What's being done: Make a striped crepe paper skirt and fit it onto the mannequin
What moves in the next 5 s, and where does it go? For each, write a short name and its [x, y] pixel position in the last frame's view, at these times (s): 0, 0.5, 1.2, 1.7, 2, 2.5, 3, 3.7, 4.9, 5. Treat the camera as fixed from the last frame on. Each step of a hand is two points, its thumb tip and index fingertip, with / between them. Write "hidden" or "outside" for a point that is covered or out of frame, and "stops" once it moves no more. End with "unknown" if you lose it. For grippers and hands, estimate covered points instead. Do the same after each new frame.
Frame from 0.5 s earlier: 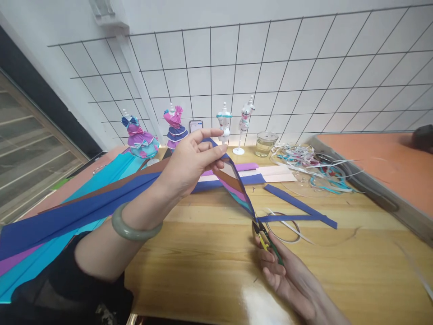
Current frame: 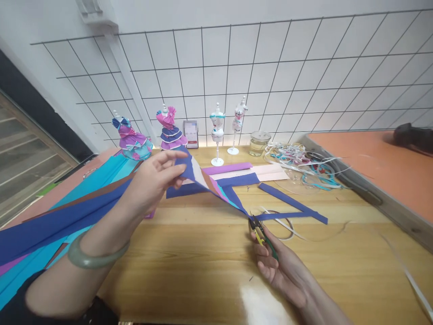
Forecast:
striped crepe paper panel with blue border: [210, 185] [202, 196] [201, 205] [201, 206] [200, 207] [187, 220] [155, 244] [142, 206] [173, 224] [176, 224]
yellow and green thread snips: [261, 236] [261, 235] [260, 235] [259, 237] [260, 236] [248, 247] [227, 251] [185, 155] [216, 213] [218, 216]
left hand: [189, 165]/[188, 156] [166, 192]/[165, 186] [166, 222]/[164, 218] [166, 221]/[163, 219] [165, 222]/[163, 219] [148, 216]/[150, 206] [98, 254]/[103, 218] [151, 267]/[159, 259] outside/[205, 299] [163, 292]/[189, 273]
right hand: [262, 231]/[254, 235] [256, 228]/[249, 235] [255, 225]/[251, 237] [253, 227]/[251, 238] [254, 228]/[251, 240] [240, 251]/[236, 267] [211, 246]/[226, 271] [170, 165]/[185, 170] [205, 222]/[224, 231] [208, 226]/[221, 235]

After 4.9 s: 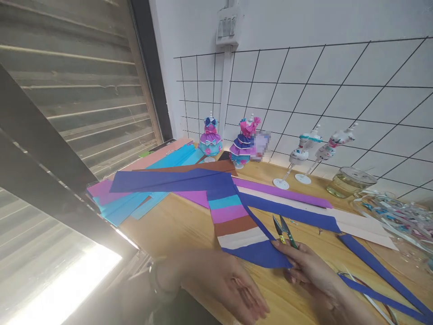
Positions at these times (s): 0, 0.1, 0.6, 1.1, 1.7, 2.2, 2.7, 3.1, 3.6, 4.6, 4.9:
striped crepe paper panel with blue border: [234, 223] [236, 225] [237, 233] [242, 222] [240, 220] [241, 222] [240, 220] [237, 214] [239, 208] [284, 225] [289, 201]
yellow and green thread snips: [286, 237] [287, 241] [283, 251] [286, 248] [290, 249] [288, 248] [289, 247] [290, 245] [298, 239] [367, 234] [351, 235]
left hand: outside/[279, 319] [250, 283]/[265, 282] [233, 193]/[230, 192] [242, 185]/[240, 178] [240, 180]/[240, 176] [243, 180]/[242, 181] [242, 173]/[238, 177] [240, 166]/[236, 172] [237, 161]/[235, 167] [333, 315]/[326, 264] [332, 261]/[335, 239]
right hand: [272, 239]/[291, 261] [273, 246]/[284, 263] [267, 264]/[270, 269] [270, 253]/[279, 266] [271, 255]/[284, 268] [273, 254]/[290, 272] [273, 254]/[285, 270] [274, 250]/[284, 266] [282, 243]/[287, 256] [344, 231]/[357, 258] [325, 233]/[334, 251]

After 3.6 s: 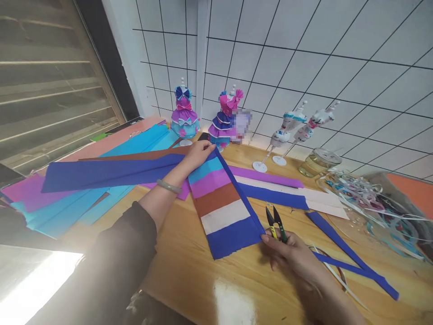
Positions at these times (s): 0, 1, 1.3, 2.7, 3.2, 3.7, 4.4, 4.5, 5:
striped crepe paper panel with blue border: [218, 200] [264, 214] [271, 190] [250, 186] [252, 187] [251, 187] [249, 186] [249, 189] [249, 201]
yellow and green thread snips: [277, 228] [342, 220] [329, 223] [275, 230] [275, 231] [273, 230] [294, 224] [303, 221] [298, 225]
left hand: [216, 146]/[214, 153] [312, 311]/[299, 246] [315, 259]/[314, 229] [276, 215]/[271, 210] [276, 215]/[272, 212] [276, 214]/[271, 210] [281, 208]/[276, 204] [287, 225]/[285, 209] [307, 275]/[295, 260]
right hand: [262, 235]/[266, 246] [322, 218]/[330, 243] [306, 223]/[311, 239] [276, 226]/[272, 245] [275, 225]/[272, 245] [273, 225]/[273, 246] [290, 222]/[278, 226] [292, 218]/[280, 218] [300, 212]/[301, 244]

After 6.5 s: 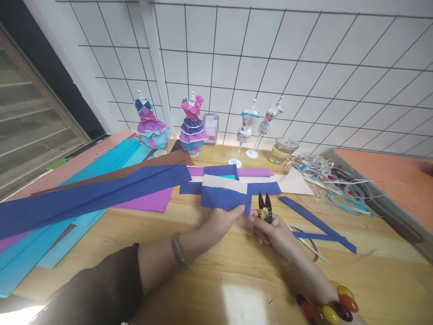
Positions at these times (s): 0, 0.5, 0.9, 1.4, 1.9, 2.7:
striped crepe paper panel with blue border: [225, 185] [216, 177] [220, 184] [220, 186] [219, 186] [222, 189]
yellow and green thread snips: [265, 211] [249, 222] [246, 230] [247, 227] stops
left hand: [245, 206]/[245, 204] [238, 190]/[236, 187] [244, 196]/[240, 202] [245, 198]/[242, 207] [245, 197]/[242, 206] [247, 201]/[245, 203]
right hand: [249, 215]/[250, 217] [253, 213]/[240, 226] [250, 219]/[236, 231] [251, 215]/[239, 228] stops

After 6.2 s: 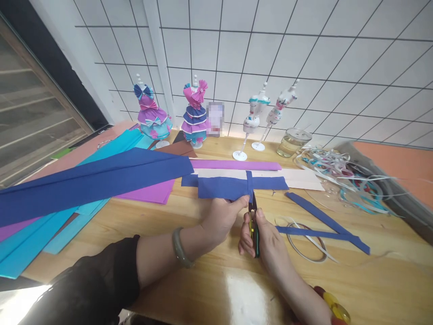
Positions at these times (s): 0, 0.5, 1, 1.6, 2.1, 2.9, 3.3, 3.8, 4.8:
striped crepe paper panel with blue border: [225, 183] [227, 182] [230, 181] [232, 193] [229, 189] [222, 179] [221, 178] [224, 183] [229, 193]
yellow and green thread snips: [254, 222] [256, 221] [274, 207] [279, 205] [266, 210] [257, 217] [253, 224] [258, 222] [258, 221]
right hand: [257, 209]/[245, 224] [260, 209]/[247, 224] [280, 200]/[258, 200] [263, 202]/[268, 214] [250, 211]/[255, 219] [262, 208]/[247, 216] [257, 210]/[242, 217] [263, 208]/[249, 235] [262, 207]/[254, 236]

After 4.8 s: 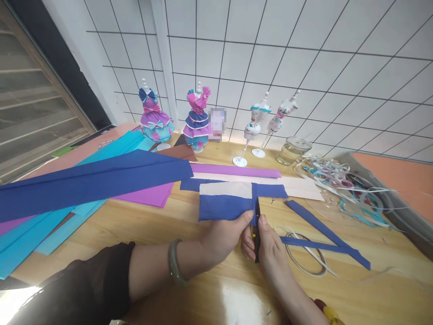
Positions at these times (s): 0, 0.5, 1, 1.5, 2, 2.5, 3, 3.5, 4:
striped crepe paper panel with blue border: [228, 200] [228, 200] [228, 201] [228, 201] [248, 197] [235, 193] [240, 183] [244, 191] [245, 192]
yellow and green thread snips: [256, 229] [256, 229] [256, 227] [256, 226] [282, 224] [270, 225] [278, 225] [281, 224] [281, 222]
right hand: [261, 215]/[251, 245] [260, 215]/[253, 246] [258, 214]/[254, 245] [259, 214]/[254, 243] [283, 211]/[278, 245] [271, 216]/[261, 237] [280, 212]/[272, 245] [283, 210]/[274, 236] [285, 209]/[279, 240]

